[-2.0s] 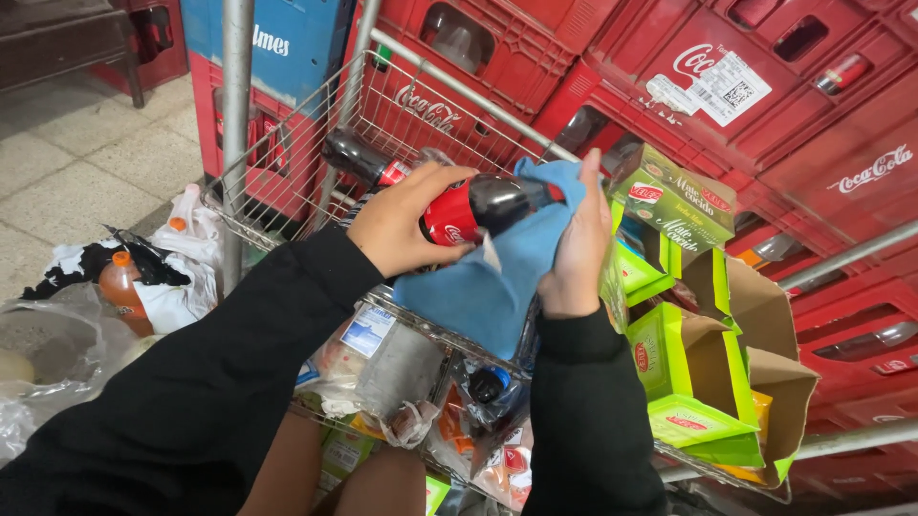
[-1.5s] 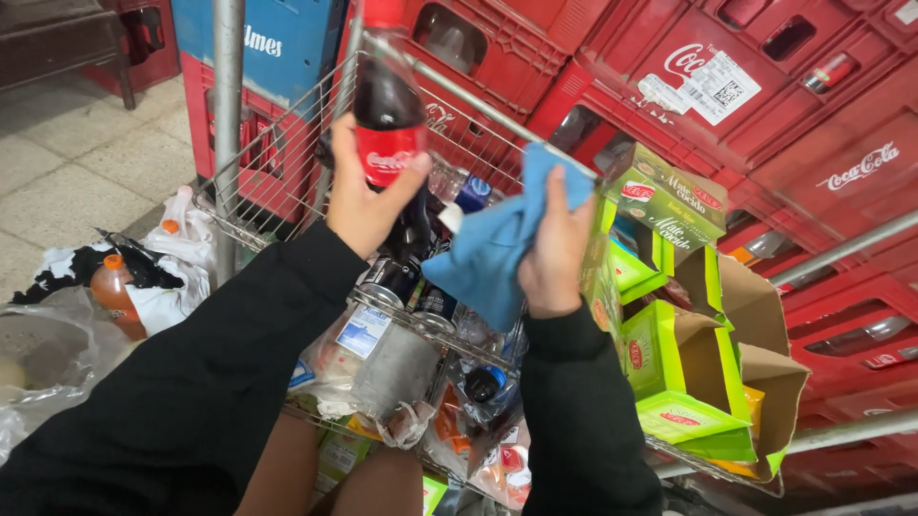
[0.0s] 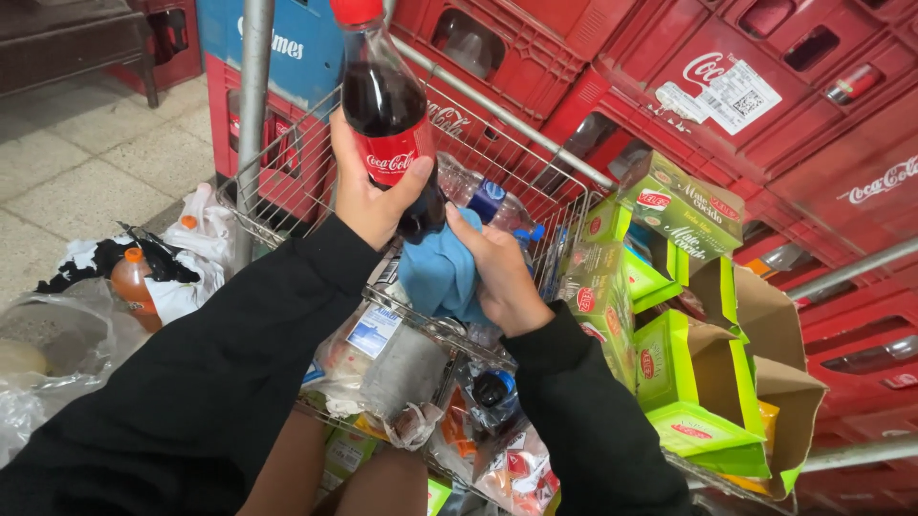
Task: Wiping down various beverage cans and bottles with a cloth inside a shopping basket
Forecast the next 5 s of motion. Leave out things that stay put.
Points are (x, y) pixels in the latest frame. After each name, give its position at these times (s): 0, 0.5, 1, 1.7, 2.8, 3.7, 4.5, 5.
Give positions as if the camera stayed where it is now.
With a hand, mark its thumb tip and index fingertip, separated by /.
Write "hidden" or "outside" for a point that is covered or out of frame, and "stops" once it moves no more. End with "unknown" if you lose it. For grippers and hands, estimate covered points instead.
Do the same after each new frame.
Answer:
red-capped Coca-Cola bottle: (392, 143) (404, 150) (396, 146) (417, 156) (412, 151) (357, 156) (354, 172) (348, 169)
blue cleaning cloth: (440, 272) (429, 279) (439, 280) (429, 284) (490, 249) (495, 260) (491, 261) (491, 253)
left hand: (427, 163)/(368, 88) (432, 165)/(386, 100) (427, 160)/(376, 97) (450, 181)/(404, 113) (452, 175)/(407, 119) (374, 193)/(334, 150) (404, 181)/(338, 159) (429, 147)/(385, 144)
right hand: (446, 211)/(429, 212) (444, 193)/(398, 215) (440, 193)/(424, 232) (444, 192)/(409, 228) (514, 179)/(514, 222) (508, 186)/(522, 233) (502, 186)/(513, 233) (498, 186)/(507, 230)

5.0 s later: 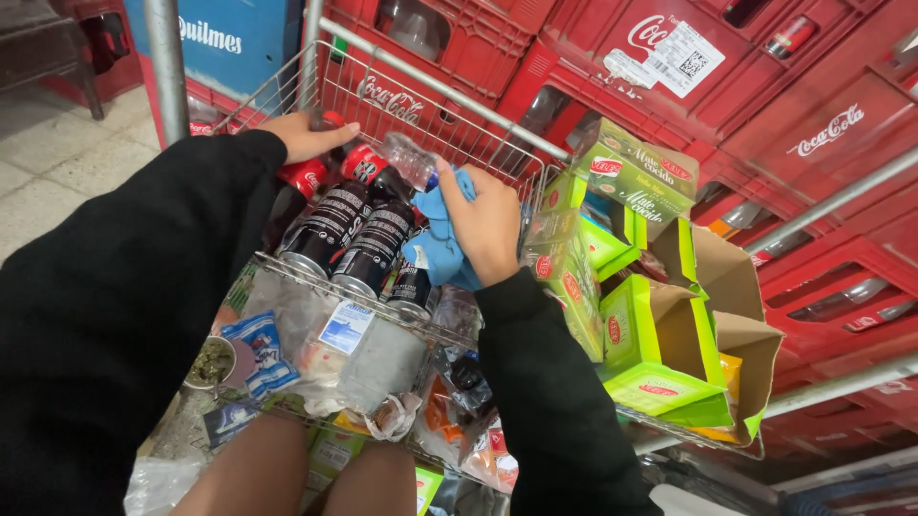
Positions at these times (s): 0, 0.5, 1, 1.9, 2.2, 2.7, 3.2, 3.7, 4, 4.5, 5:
blue cleaning cloth: (440, 235) (434, 230) (435, 228) (433, 232) (423, 230) (422, 202) (388, 185) (348, 152) (347, 128) (383, 113) (390, 138)
left hand: (372, 133)/(330, 135) (361, 139)/(329, 147) (339, 118)/(318, 127) (355, 131)/(339, 124) (354, 136)/(341, 127) (406, 183)/(411, 149) (385, 113)/(384, 113) (366, 63)/(332, 90) (343, 23)/(345, 13) (320, 11)/(333, 29) outside/(341, 2)
right hand: (439, 165)/(454, 210) (437, 165)/(450, 206) (434, 163)/(458, 206) (433, 176)/(440, 189) (404, 218)/(424, 201) (440, 122)/(424, 140) (353, 197)/(411, 161) (363, 192)/(392, 162) (391, 186)/(390, 182) (502, 135)/(510, 169) (540, 107)/(544, 103)

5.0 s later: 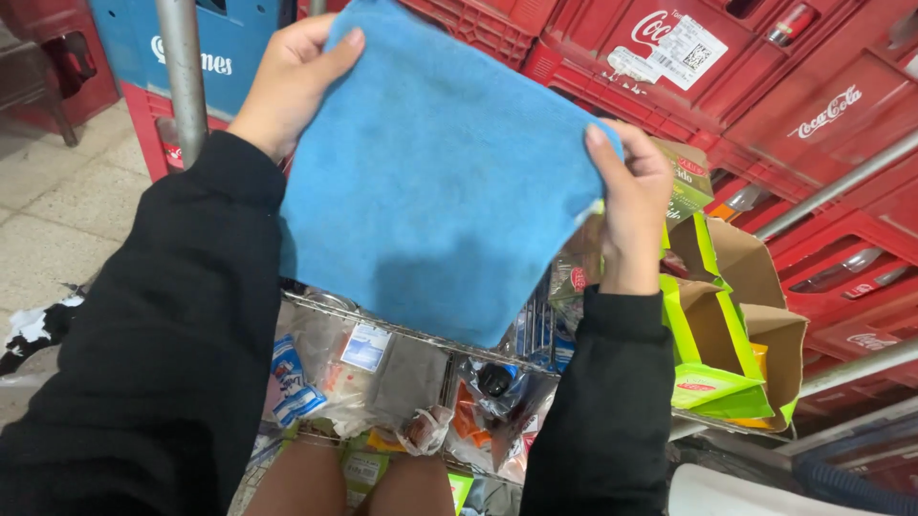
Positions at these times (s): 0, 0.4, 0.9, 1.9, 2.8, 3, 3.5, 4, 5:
blue cleaning cloth: (438, 175) (410, 208) (392, 255) (401, 213) (416, 228) (410, 220) (378, 191) (353, 209) (303, 202)
left hand: (359, 38)/(380, 40) (345, 105)/(339, 121) (355, 195)/(338, 229) (351, 135)/(329, 135) (435, 186)/(439, 166) (425, 170)/(434, 158) (376, 120)/(383, 110) (340, 140)/(341, 120) (343, 130)/(418, 116)
right hand: (589, 133)/(592, 128) (516, 174)/(520, 174) (468, 300)/(470, 300) (487, 221)/(514, 232) (462, 192)/(438, 180) (465, 202)/(421, 180) (530, 171)/(522, 167) (477, 199)/(474, 192) (624, 186)/(533, 138)

